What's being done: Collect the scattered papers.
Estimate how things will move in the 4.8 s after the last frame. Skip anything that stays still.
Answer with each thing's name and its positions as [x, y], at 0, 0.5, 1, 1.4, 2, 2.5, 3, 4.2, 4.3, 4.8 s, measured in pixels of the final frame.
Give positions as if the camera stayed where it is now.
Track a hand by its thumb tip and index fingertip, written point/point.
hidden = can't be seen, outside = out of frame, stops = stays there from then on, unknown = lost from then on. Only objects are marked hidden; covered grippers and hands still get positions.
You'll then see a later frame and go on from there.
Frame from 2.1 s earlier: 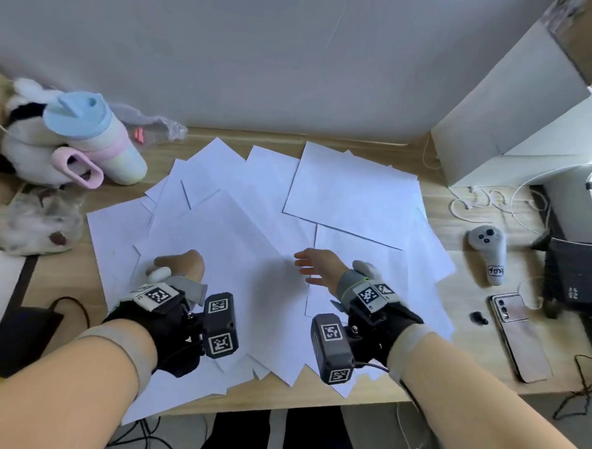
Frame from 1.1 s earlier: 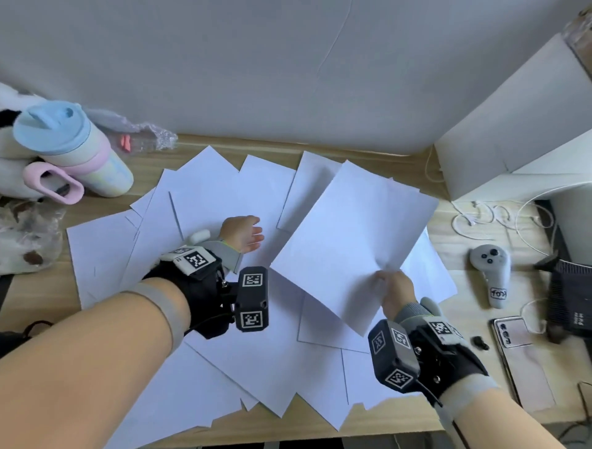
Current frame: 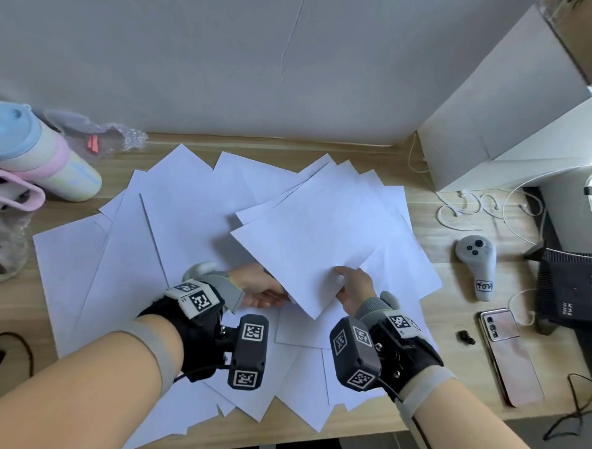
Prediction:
stack of white papers: [319, 236] [358, 272] [343, 282] [329, 221] [297, 200] [288, 247] [284, 236] [290, 277] [298, 280] [303, 277]
white paper sheet: [204, 236] [204, 236] [204, 236] [204, 236] [204, 236] [190, 256] [210, 248] hidden hidden hidden
white paper sheet: hidden hidden hidden hidden hidden hidden hidden [369, 310] [373, 307] [442, 249]
left hand: [288, 296]/[293, 295] [257, 260]/[260, 263] [302, 276]/[305, 272] [271, 239]/[279, 228] [239, 209]/[242, 206] [176, 253]/[164, 263] [176, 259]/[182, 241] [245, 282]/[243, 279] [253, 282]/[253, 286] [254, 274]/[252, 288]
right hand: [335, 271]/[336, 268] [392, 285]/[387, 296] [385, 289]/[389, 290] [367, 263]/[364, 254] [332, 232]/[325, 233] [328, 266]/[321, 261] [326, 257]/[318, 254] [393, 293]/[418, 285] [392, 293]/[400, 286] [505, 246]/[490, 232]

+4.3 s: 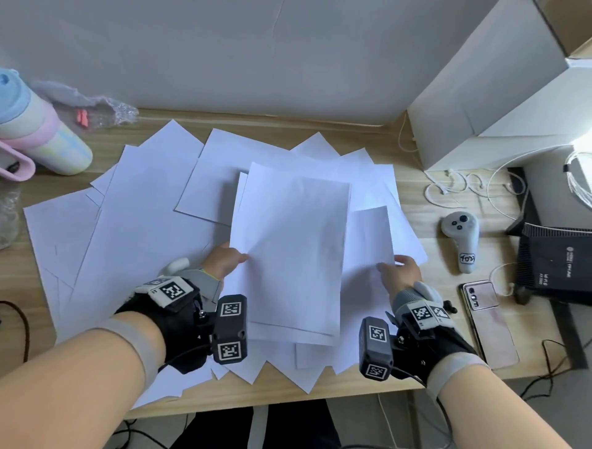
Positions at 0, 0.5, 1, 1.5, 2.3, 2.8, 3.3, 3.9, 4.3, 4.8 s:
stack of white papers: [289, 252] [293, 249] [259, 254] [277, 261] [242, 236] [249, 237] [255, 248] [250, 233] [240, 236] [237, 249]
white paper sheet: [361, 278] [421, 214] [321, 241] hidden hidden hidden hidden hidden hidden hidden
white paper sheet: [240, 171] [240, 171] [240, 171] [240, 171] [285, 173] [339, 156] [293, 168] [255, 223] hidden hidden
white paper sheet: hidden hidden hidden hidden hidden hidden hidden [290, 342] [309, 289] [319, 269]
left hand: [245, 255]/[245, 259] [246, 247]/[245, 261] [248, 231]/[258, 246] [240, 257]/[244, 248] [200, 247]/[200, 240] [205, 246]/[208, 239] [220, 252]/[225, 244] [210, 245]/[214, 245] [192, 245]/[192, 244] [188, 255]/[192, 254]
right hand: [380, 265]/[388, 259] [484, 213]/[472, 202] [371, 206]/[368, 212] [324, 241]/[318, 245] [308, 210]/[309, 213] [377, 216]/[369, 205] [313, 233]/[313, 236] [270, 280]/[261, 314] [334, 252]/[339, 252] [347, 232]/[343, 239]

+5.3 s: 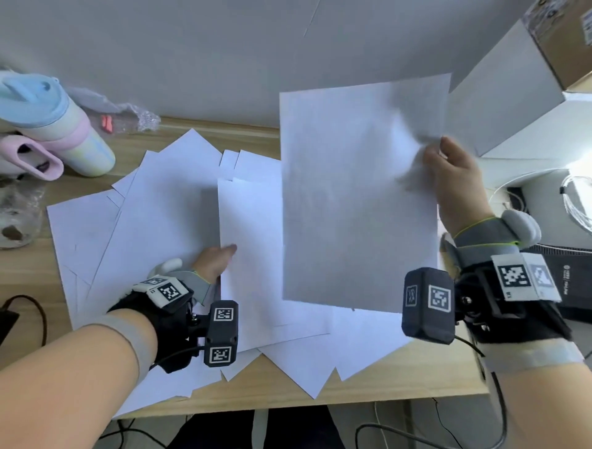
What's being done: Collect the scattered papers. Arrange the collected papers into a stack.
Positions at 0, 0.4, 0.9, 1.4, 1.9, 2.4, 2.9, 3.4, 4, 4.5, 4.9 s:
stack of white papers: [259, 264] [272, 258] [268, 252] [257, 241] [266, 247] [275, 253] [286, 248] [307, 188] [319, 191] [314, 186] [308, 229]
white paper sheet: [363, 194] [288, 252] hidden hidden hidden hidden hidden hidden hidden hidden hidden
white paper sheet: [375, 223] [375, 223] [375, 223] [360, 220] [328, 206] [270, 242] hidden hidden hidden hidden hidden
left hand: [240, 247]/[237, 257] [206, 222]/[234, 248] [224, 257]/[226, 250] [208, 249]/[215, 243] [225, 255]/[229, 245] [240, 259]/[242, 252] [246, 251]/[251, 240] [264, 218]/[263, 209] [276, 199]/[274, 183] [269, 192]/[269, 183] [234, 214]/[236, 205]
right hand: [426, 153]/[418, 150] [334, 215]/[322, 209] [338, 241]/[343, 232] [351, 269]/[350, 249] [307, 219]/[302, 222] [253, 260]/[250, 262] [334, 246]/[339, 249] [333, 219]/[334, 215] [348, 201]/[356, 187] [339, 213]/[336, 211] [343, 243]/[338, 240]

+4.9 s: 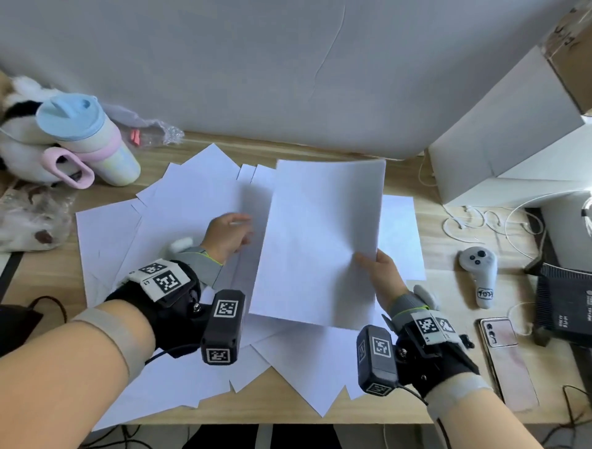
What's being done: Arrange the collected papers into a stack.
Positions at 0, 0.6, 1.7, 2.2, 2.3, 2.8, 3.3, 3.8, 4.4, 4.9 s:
stack of white papers: [321, 243] [313, 282] [317, 291] [314, 281] [320, 284] [319, 285] [319, 287] [319, 335] [320, 283] [321, 282]
white paper sheet: [227, 273] [222, 275] [306, 291] hidden hidden hidden hidden hidden hidden hidden
white paper sheet: [176, 222] [176, 222] [176, 222] [176, 222] [176, 222] [206, 211] [224, 141] [338, 233] [323, 266] hidden
white paper sheet: hidden hidden hidden hidden hidden hidden hidden hidden [241, 297] [237, 273]
left hand: [249, 226]/[252, 216] [227, 278]/[215, 263] [269, 237]/[273, 230] [279, 253]/[281, 251] [276, 249]/[277, 248] [216, 246]/[213, 254] [267, 171]/[271, 180] [283, 238]/[291, 235] [258, 248]/[263, 245] [237, 225]/[236, 225]
right hand: [355, 257]/[351, 255] [344, 296]/[341, 294] [353, 289]/[346, 289] [343, 285]/[340, 286] [348, 286]/[345, 287] [351, 290]/[349, 289] [351, 288]/[350, 286] [370, 289]/[360, 293] [354, 295]/[349, 296] [357, 294]/[351, 293]

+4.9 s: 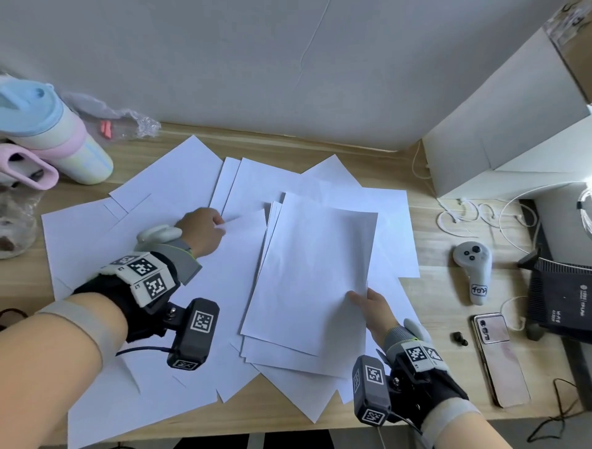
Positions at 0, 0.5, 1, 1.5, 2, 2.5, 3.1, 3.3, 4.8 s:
stack of white papers: [312, 282] [311, 286] [312, 297] [314, 283] [331, 283] [332, 287] [315, 298] [313, 289] [331, 296]
white paper sheet: [222, 278] [270, 156] [308, 260] hidden hidden hidden hidden hidden hidden
white paper sheet: [134, 250] [134, 250] [134, 250] [134, 250] [199, 282] [225, 271] [298, 266] hidden hidden
pair of white paper sheets: [254, 190] [254, 190] [254, 190] [254, 190] [254, 190] [254, 190] [254, 190] [254, 190] [255, 149]
left hand: [220, 226]/[219, 226] [265, 126]/[276, 123] [257, 222]/[264, 211] [271, 237]/[281, 233] [214, 259]/[230, 252] [239, 232]/[235, 227] [255, 229]/[266, 218] [264, 251]/[271, 234] [224, 171]/[231, 158]
right hand: [349, 295]/[343, 293] [346, 295]/[343, 294] [381, 281]/[351, 292] [346, 296]/[344, 293] [369, 300]/[364, 294] [368, 303]/[364, 294] [362, 290]/[349, 301] [343, 293]/[341, 301] [366, 308]/[367, 306]

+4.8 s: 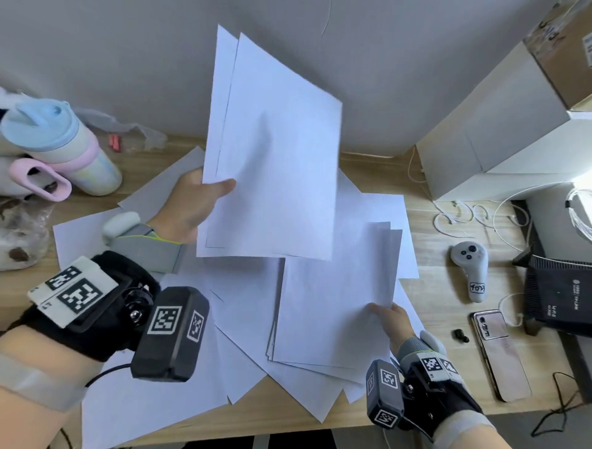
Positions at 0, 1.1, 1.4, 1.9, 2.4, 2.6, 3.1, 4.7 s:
stack of white papers: [335, 298] [339, 269] [339, 205] [324, 222] [326, 224] [328, 209] [336, 279] [337, 281]
white paper sheet: [156, 282] [156, 282] [156, 282] [156, 282] [156, 282] [156, 282] [139, 288] [266, 303]
left hand: [234, 179]/[239, 167] [297, 274]/[288, 275] [290, 241]/[291, 230] [277, 239]/[278, 220] [289, 231]/[289, 216] [285, 220]/[286, 215] [194, 262]/[203, 269] [285, 218]/[297, 217]
right hand: [369, 308]/[370, 306] [373, 284]/[367, 281] [376, 246]/[370, 241] [355, 261]/[358, 243] [346, 258]/[352, 240] [352, 251]/[345, 246] [371, 298]/[362, 291] [343, 297]/[337, 296]

